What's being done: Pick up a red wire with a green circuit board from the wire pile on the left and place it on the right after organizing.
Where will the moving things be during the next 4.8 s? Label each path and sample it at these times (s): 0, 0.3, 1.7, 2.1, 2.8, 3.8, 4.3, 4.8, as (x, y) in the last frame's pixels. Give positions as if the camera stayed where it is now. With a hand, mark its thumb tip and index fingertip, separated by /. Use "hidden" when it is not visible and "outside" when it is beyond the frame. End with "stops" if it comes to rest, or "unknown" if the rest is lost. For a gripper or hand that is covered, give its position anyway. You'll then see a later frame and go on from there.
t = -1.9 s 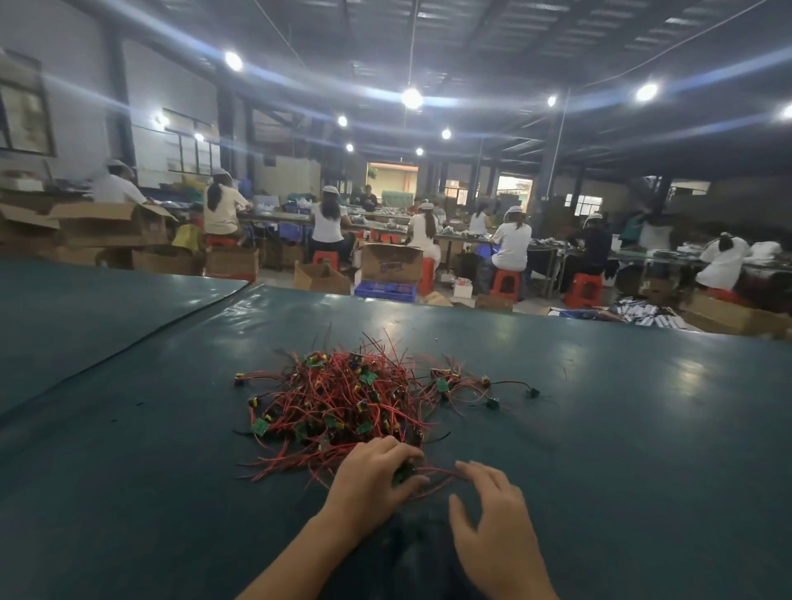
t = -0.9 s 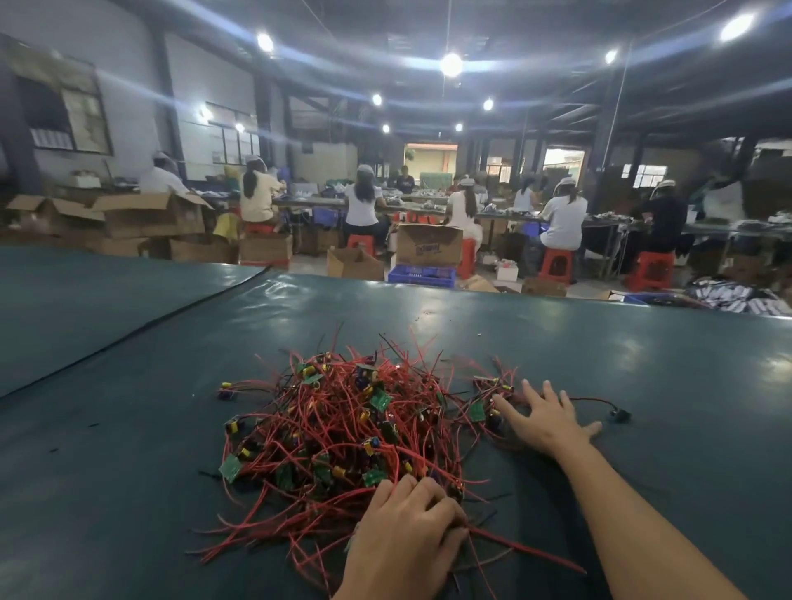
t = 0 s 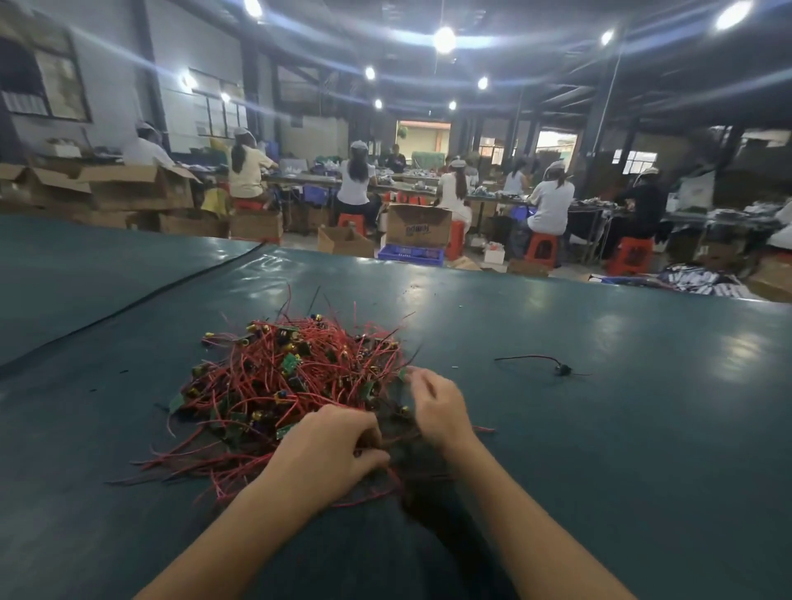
red wire with green circuit board: hidden (431, 434) (424, 459) (456, 483) (472, 497) (462, 496) (455, 490) (470, 535)
left hand: (393, 448)/(382, 440) (466, 439)/(459, 425) (409, 448)/(422, 449) (447, 468)/(457, 464) (469, 491)/(470, 497) (465, 491)/(470, 503) (458, 490)/(460, 496) (482, 507)/(467, 542)
right hand: (411, 376)/(398, 386) (475, 448)/(467, 449) (425, 510)/(417, 495) (476, 483)/(450, 503) (484, 474)/(472, 487) (559, 478)/(547, 479) (579, 488)/(563, 481) (466, 495)/(444, 515)

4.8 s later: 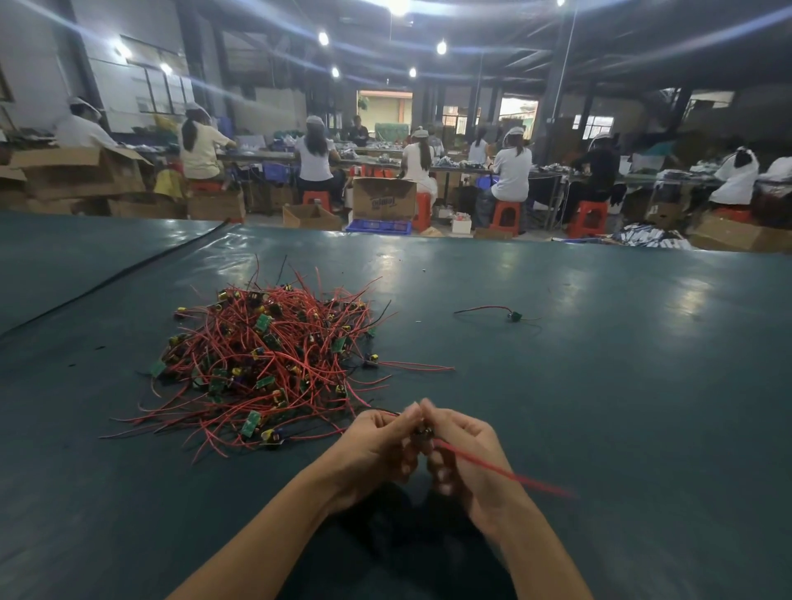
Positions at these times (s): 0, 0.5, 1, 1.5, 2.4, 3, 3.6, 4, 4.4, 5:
red wire with green circuit board: (423, 433) (452, 384) (419, 395) (415, 407) (417, 403) (408, 403) (503, 374) (559, 410) (554, 418) (554, 418)
left hand: (429, 407)/(423, 442) (426, 419)/(425, 409) (418, 393)/(424, 411) (433, 402)/(436, 428) (427, 390)/(430, 425) (412, 386)/(425, 431) (422, 408)/(442, 423) (420, 403)/(431, 435) (325, 394)/(332, 360) (348, 392)/(348, 386)
right hand: (418, 402)/(403, 423) (449, 387)/(439, 389) (422, 397)/(419, 405) (431, 396)/(425, 411) (505, 390)/(509, 400) (411, 409)/(409, 391) (501, 386)/(500, 370) (555, 416)/(562, 410) (470, 414)/(482, 387) (429, 427)/(435, 400)

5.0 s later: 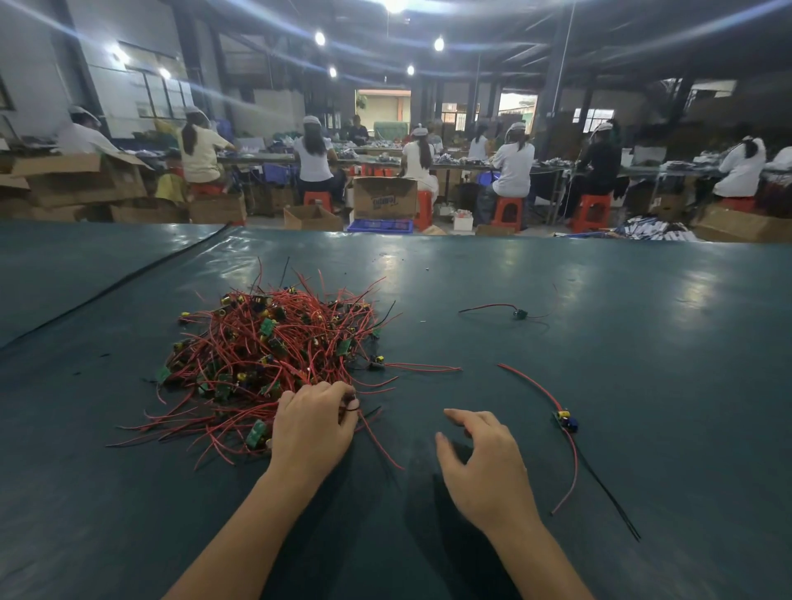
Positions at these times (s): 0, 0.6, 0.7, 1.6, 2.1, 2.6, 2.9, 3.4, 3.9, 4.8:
red wire with green circuit board: (349, 401) (371, 412) (381, 419) (439, 410) (431, 422) (436, 422) (443, 426) (435, 427) (424, 410) (397, 378)
left hand: (353, 396)/(353, 390) (461, 440)/(468, 431) (460, 442)/(472, 433) (431, 398)/(444, 406) (440, 403)/(442, 425) (446, 420)/(443, 430) (450, 428)/(444, 435) (449, 432)/(442, 436) (434, 413)/(433, 416) (394, 380)/(402, 386)
right hand: (436, 430)/(442, 402) (418, 451)/(398, 431) (427, 440)/(411, 419) (498, 390)/(490, 392) (435, 403)/(425, 411) (453, 393)/(446, 412) (496, 386)/(497, 395) (520, 388)/(522, 389) (426, 400)/(418, 405) (527, 371)/(494, 382)

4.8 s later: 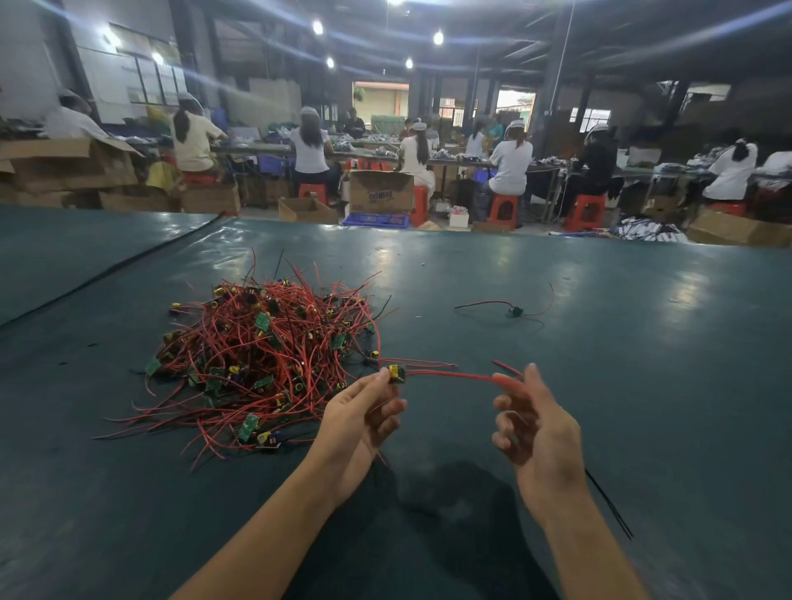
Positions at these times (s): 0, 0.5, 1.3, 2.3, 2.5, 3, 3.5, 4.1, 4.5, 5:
red wire with green circuit board: (395, 374) (399, 395) (413, 395) (408, 405) (410, 407) (402, 404) (404, 409) (414, 411) (516, 395) (544, 412)
left hand: (391, 375)/(399, 381) (398, 380)/(412, 418) (413, 376)/(442, 409) (427, 395)/(420, 434) (428, 399)/(419, 440) (429, 391)/(417, 436) (426, 399)/(420, 432) (417, 388)/(420, 436) (407, 383)/(419, 435) (390, 396)/(386, 408)
right hand: (526, 368)/(492, 379) (417, 402)/(412, 407) (427, 396)/(422, 396) (464, 384)/(454, 396) (498, 386)/(486, 397) (516, 380)/(524, 374) (424, 395)/(409, 401) (415, 389)/(383, 417) (527, 389)/(502, 393) (537, 408)/(516, 406)

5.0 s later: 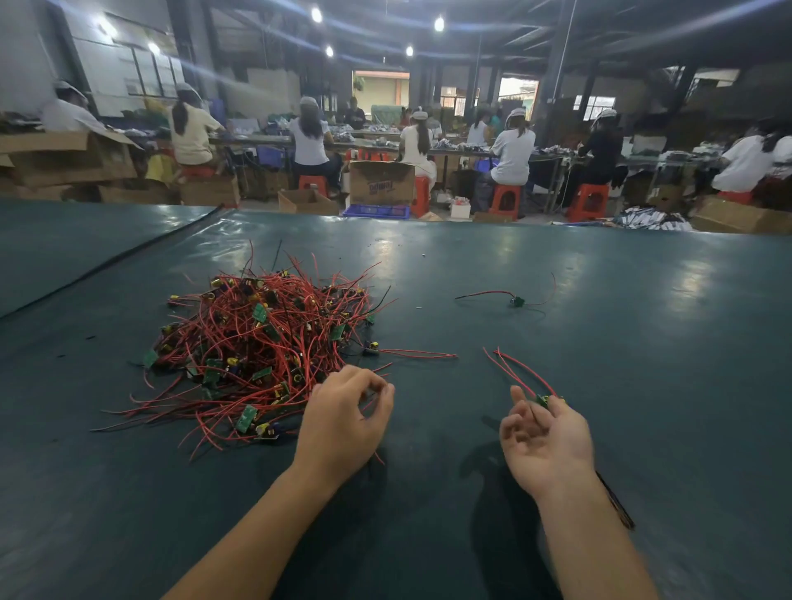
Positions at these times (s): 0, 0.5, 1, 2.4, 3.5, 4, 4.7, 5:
red wire with green circuit board: (371, 349) (371, 349) (370, 352) (414, 380) (422, 407) (421, 409) (407, 423) (399, 398)
left hand: (389, 387)/(384, 399) (369, 400)/(366, 383) (367, 400)/(367, 385) (409, 373)/(398, 337) (415, 392)/(420, 410) (421, 395)/(420, 429) (413, 410)/(404, 439) (417, 381)/(404, 418)
right hand: (538, 398)/(516, 396) (409, 377)/(413, 362) (411, 372)/(412, 366) (419, 387)/(398, 395) (432, 393)/(418, 403) (417, 395)/(402, 401) (498, 380)/(486, 376) (473, 375)/(460, 384)

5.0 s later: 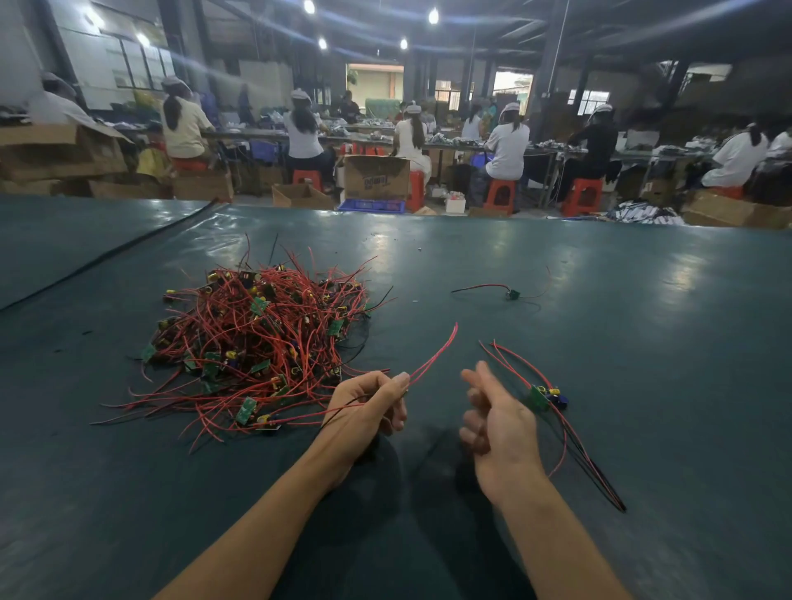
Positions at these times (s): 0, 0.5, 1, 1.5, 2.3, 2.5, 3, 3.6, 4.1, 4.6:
red wire with green circuit board: (398, 386) (411, 413) (353, 371) (388, 385) (415, 406) (418, 410) (416, 373) (397, 385) stops
left hand: (414, 372)/(402, 407) (422, 399)/(409, 428) (370, 360)/(354, 379) (414, 375)/(389, 383) (428, 386)/(413, 422) (428, 385)/(401, 425) (432, 379)/(423, 421) (421, 370)/(405, 421) (427, 379)/(409, 424) (424, 377)/(428, 420)
right hand: (470, 366)/(457, 375) (476, 371)/(465, 375) (518, 352)/(505, 358) (487, 359)/(462, 370) (421, 378)/(408, 398) (416, 382)/(407, 396) (428, 372)/(422, 373) (469, 370)/(468, 371) (497, 369)/(493, 368) (414, 376)/(401, 384)

